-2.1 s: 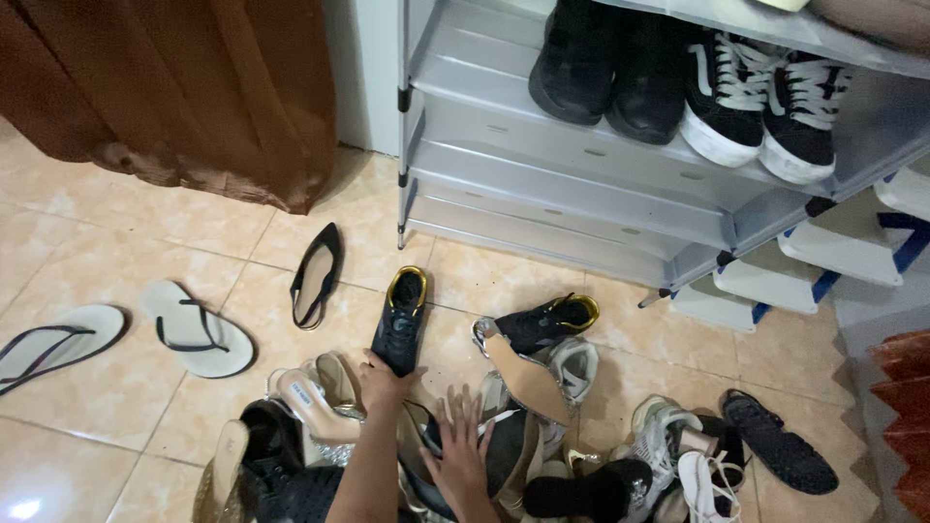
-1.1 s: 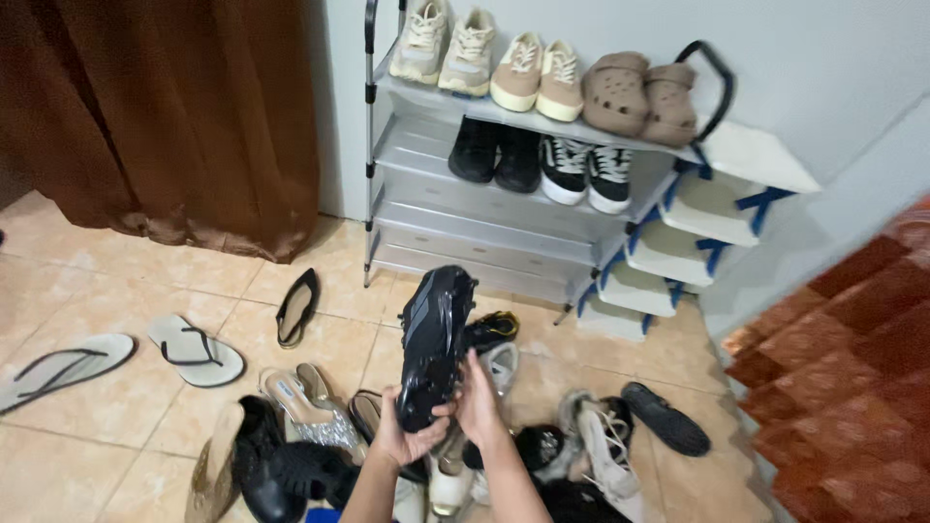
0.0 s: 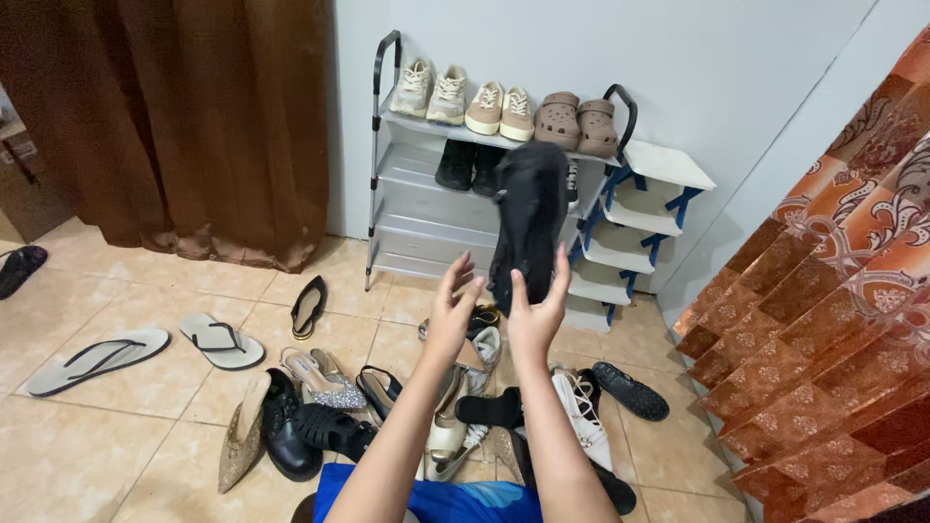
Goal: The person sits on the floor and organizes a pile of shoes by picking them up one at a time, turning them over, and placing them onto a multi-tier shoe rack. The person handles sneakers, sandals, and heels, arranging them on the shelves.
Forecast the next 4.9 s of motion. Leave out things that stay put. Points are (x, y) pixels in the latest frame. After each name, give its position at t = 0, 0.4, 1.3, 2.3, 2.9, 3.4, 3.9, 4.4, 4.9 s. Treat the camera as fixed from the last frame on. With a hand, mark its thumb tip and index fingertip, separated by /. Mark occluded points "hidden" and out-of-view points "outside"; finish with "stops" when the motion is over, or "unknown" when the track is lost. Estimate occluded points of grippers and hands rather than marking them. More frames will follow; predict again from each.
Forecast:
black soccer cleat with yellow collar: (529, 225) (448, 267) (487, 243) (532, 178) (513, 199) (430, 233) (418, 175) (407, 162) (405, 162)
left hand: (478, 283)/(466, 256) (427, 274)/(452, 276) (482, 250)/(482, 236) (525, 241)/(533, 219) (502, 250)/(474, 209) (422, 259)/(399, 245) (417, 218)/(400, 204) (408, 193)/(400, 185) (406, 203)/(403, 187)
right hand: (514, 273)/(559, 244) (442, 322)/(446, 284) (506, 312)/(507, 294) (542, 286)/(582, 268) (517, 284)/(545, 265) (441, 284)/(447, 277) (428, 217)/(435, 216) (419, 187)/(423, 188) (409, 185)/(424, 190)

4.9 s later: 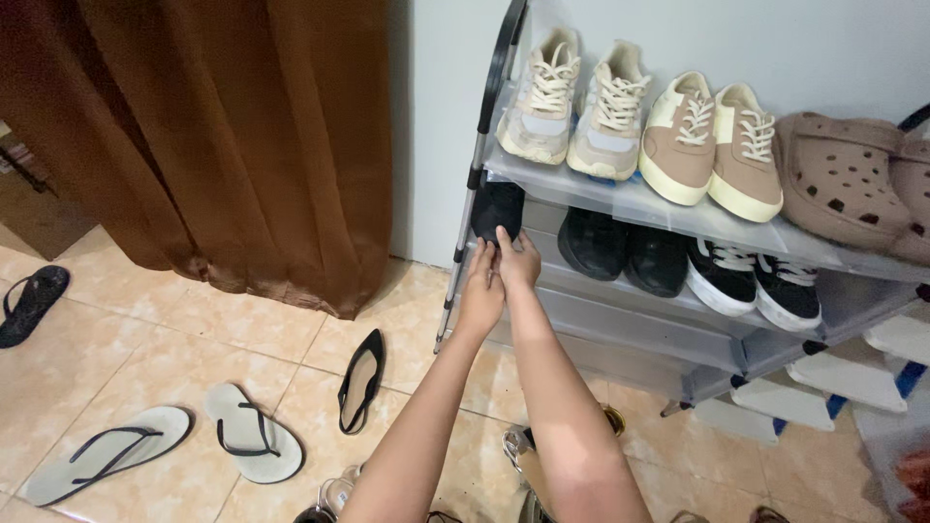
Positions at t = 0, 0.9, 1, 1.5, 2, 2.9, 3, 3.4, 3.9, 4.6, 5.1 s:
black soccer cleat with yellow collar: (612, 420) (557, 443) (557, 439) (599, 426) (622, 470) outside outside (545, 446) (498, 329) (469, 326) (487, 330)
left hand: (493, 272)/(490, 242) (490, 495)/(482, 470) (490, 500)/(482, 475) (504, 511)/(494, 488) (519, 502)/(523, 462) outside outside (527, 485)/(503, 434) (481, 398)/(462, 345) (464, 379)/(471, 364) (440, 387)/(467, 356)
right hand: (498, 227)/(518, 229) (583, 451)/(581, 430) (577, 453)/(579, 437) (617, 439)/(623, 427) (669, 497)/(680, 483) outside outside (572, 487)/(556, 448) (510, 404)/(516, 344) (485, 401)/(503, 343) (567, 351)/(535, 313)

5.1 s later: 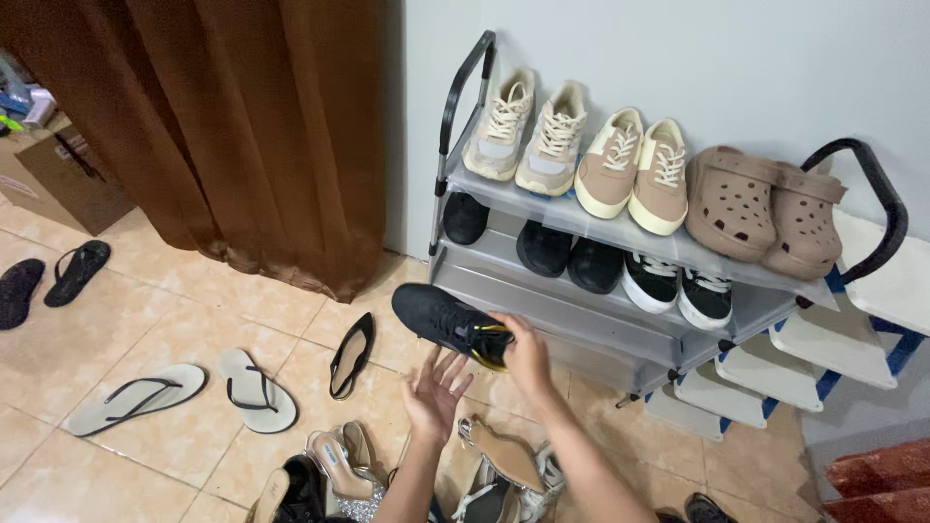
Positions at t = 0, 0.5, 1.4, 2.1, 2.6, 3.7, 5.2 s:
black soccer cleat with yellow collar: (452, 324) (477, 343) (497, 306) (504, 251) (503, 231) (504, 240) (504, 240)
left hand: (412, 369)/(440, 346) (429, 355)/(435, 349) (465, 344)/(466, 333) (485, 284)/(476, 265) (461, 295)/(461, 283) (441, 429)/(426, 401) outside
right hand: (518, 345)/(493, 312) (529, 302)/(493, 303) (492, 368)/(502, 352) (501, 270)/(498, 267) (499, 237)/(521, 241) (489, 436)/(505, 402) outside

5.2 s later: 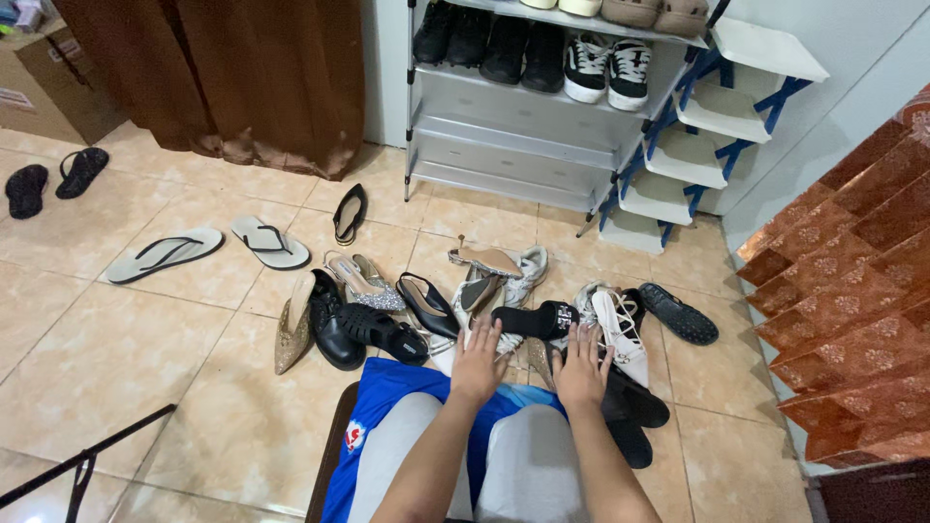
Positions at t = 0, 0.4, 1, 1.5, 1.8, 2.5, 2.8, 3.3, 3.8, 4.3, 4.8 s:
white chunky New Balance sneaker: (525, 275) (525, 275) (525, 275) (525, 275) (525, 275) (535, 284) (549, 253) (519, 167) (458, 196) (463, 198) (466, 189)
left hand: (507, 357)/(497, 320) (430, 351)/(409, 322) (407, 360)/(385, 334) (436, 349)/(422, 324) (480, 321)/(469, 295) (496, 317)/(489, 291) (494, 307)/(481, 274) (512, 209)/(472, 184) (445, 214)/(464, 206) (426, 205)/(463, 197) (446, 210)/(433, 196)
right hand: (555, 353)/(576, 323) (510, 346)/(527, 316) (458, 340)/(471, 310) (493, 328)/(506, 304) (516, 297)/(525, 271) (533, 294)/(538, 283) (551, 265)/(557, 255) (501, 203)/(506, 189) (503, 222)/(524, 191) (473, 255)/(497, 214) (477, 242)/(508, 211)

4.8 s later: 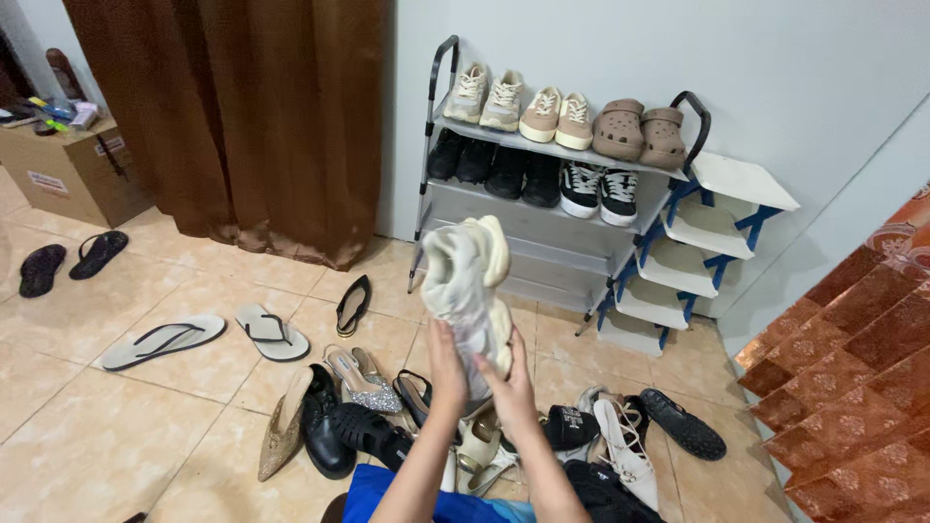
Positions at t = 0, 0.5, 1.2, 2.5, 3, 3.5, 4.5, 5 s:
white chunky New Balance sneaker: (468, 302) (509, 283) (523, 281) (539, 253) (519, 272) (455, 284) (474, 285) (448, 307)
left hand: (448, 322)/(436, 306) (517, 359)/(491, 315) (540, 410)/(539, 356) (545, 286)/(519, 261) (524, 304)/(506, 283) (451, 289)/(440, 285) (471, 313)/(454, 306) (458, 333)/(422, 330)
right hand: (477, 357)/(508, 325) (532, 334)/(506, 321) (525, 402)/(535, 364) (553, 292)/(569, 274) (531, 309)/(548, 295) (458, 325)/(485, 299) (493, 319)/(500, 308) (470, 351)/(470, 345)

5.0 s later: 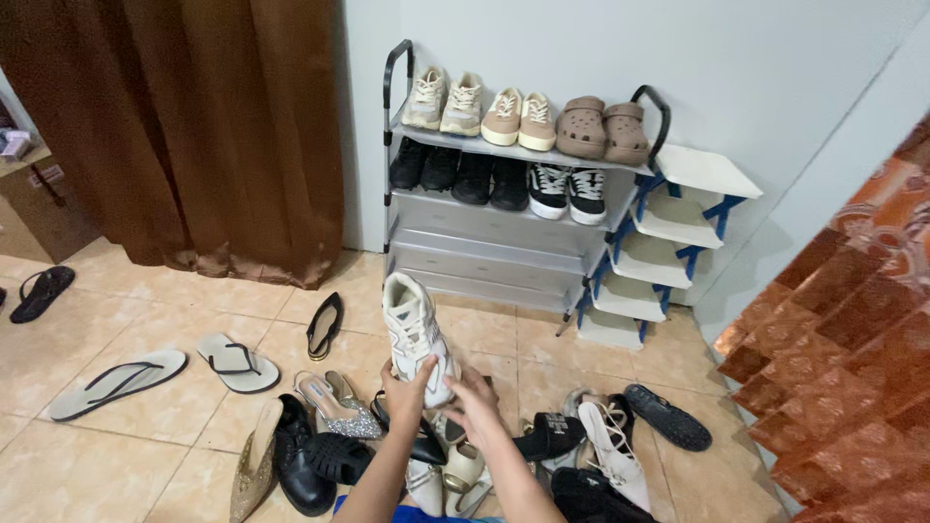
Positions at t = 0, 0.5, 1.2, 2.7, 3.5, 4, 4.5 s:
white chunky New Balance sneaker: (418, 337) (426, 275) (423, 241) (417, 229) stops
left hand: (432, 361)/(394, 359) (433, 313)/(398, 303) (411, 300)/(399, 294) (430, 456)/(410, 423) (431, 472)/(411, 436) (466, 479)/(449, 439) (505, 457)/(494, 417)
right hand: (446, 380)/(446, 371) (438, 323)/(436, 323) (434, 272)/(433, 272) (448, 461)/(459, 427) (524, 492)/(546, 455) (552, 490)/(575, 460) (542, 428)/(560, 411)

